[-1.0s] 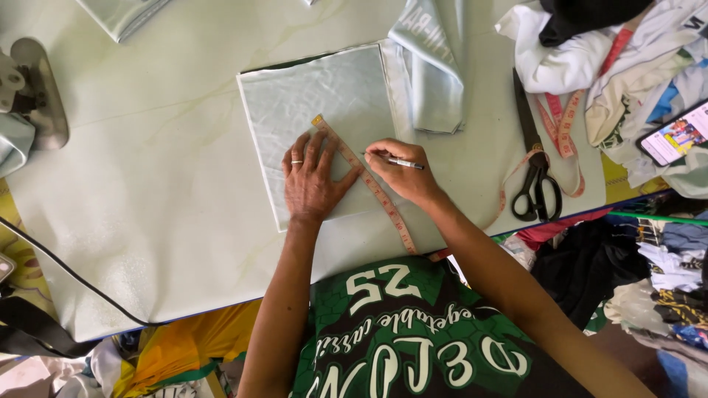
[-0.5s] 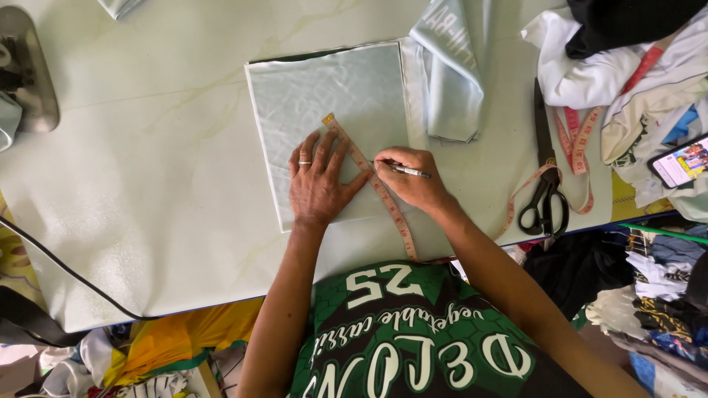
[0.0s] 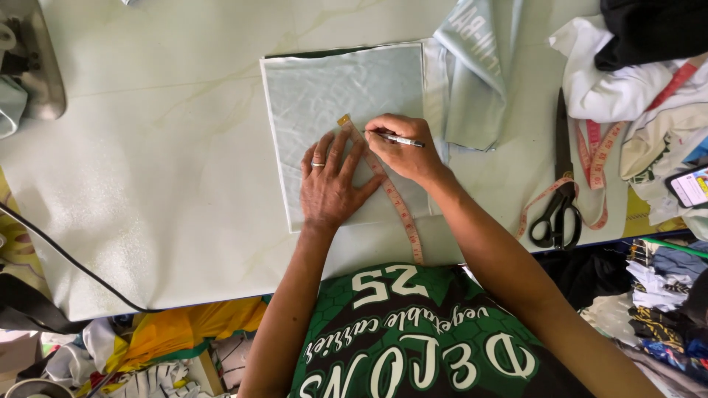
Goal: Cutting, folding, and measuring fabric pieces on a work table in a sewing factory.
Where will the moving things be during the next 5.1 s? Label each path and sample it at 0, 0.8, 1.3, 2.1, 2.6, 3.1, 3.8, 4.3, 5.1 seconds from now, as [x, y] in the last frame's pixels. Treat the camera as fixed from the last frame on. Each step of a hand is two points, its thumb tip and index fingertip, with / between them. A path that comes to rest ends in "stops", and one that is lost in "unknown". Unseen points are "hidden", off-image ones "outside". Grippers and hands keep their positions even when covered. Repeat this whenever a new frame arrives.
pink measuring tape: [405, 216] [404, 213] [404, 213] [405, 213] [396, 232] [321, 269] [300, 263] stops
black and white pen: [399, 139] [389, 117] [387, 114] [399, 118] [417, 271] [340, 299] [324, 291] [328, 289] [328, 286]
left hand: [385, 174]/[363, 142] [384, 175]/[363, 142] [384, 174]/[363, 142] [385, 174]/[363, 143] [371, 181]/[357, 154] [289, 198]/[284, 178] [294, 207]/[286, 182] stops
right hand: [367, 134]/[368, 131] [357, 115]/[355, 113] [355, 113]/[352, 110] [369, 114]/[364, 111] [401, 252]/[400, 239] [327, 282]/[320, 269] [305, 274]/[302, 267] [305, 270]/[304, 264] [308, 267]/[306, 262]

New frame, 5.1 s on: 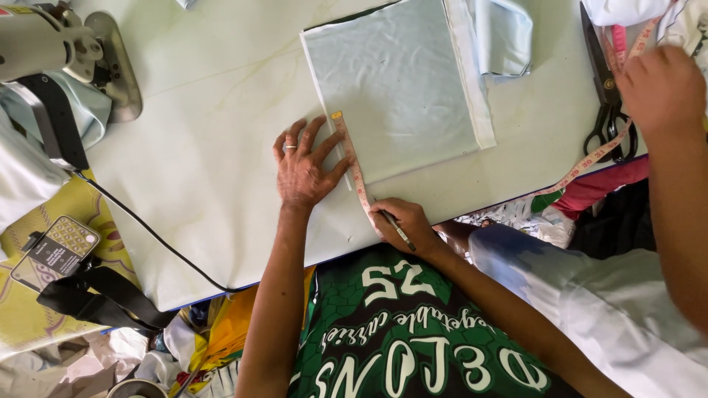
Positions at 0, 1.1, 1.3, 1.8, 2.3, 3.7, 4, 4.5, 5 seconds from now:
pink measuring tape: [367, 210] [368, 212] [367, 210] [364, 206] [364, 206] [365, 184] [559, 86] [537, 69] [566, 18]
black and white pen: [396, 229] [383, 125] [374, 119] [373, 122] [373, 121] [397, 213] [450, 141] outside [454, 38]
square stack of pale blue fabric: [398, 88] [398, 88] [398, 88] [398, 88] [398, 88] [398, 88] [398, 88] [371, 94] [294, 113]
left hand: [350, 156]/[341, 137] [348, 158]/[339, 136] [348, 158]/[338, 135] [347, 156]/[337, 133] [347, 156]/[337, 133] [348, 155]/[333, 126] [324, 119]/[306, 97] [319, 108]/[295, 76] [122, 104]/[62, 103]
right hand: [373, 214]/[370, 210] [354, 118]/[353, 112] [348, 113]/[347, 107] [350, 113]/[345, 108] [349, 114]/[345, 110] [379, 207]/[380, 207] [562, 16]/[536, 6] outside [478, 74]/[451, 43]

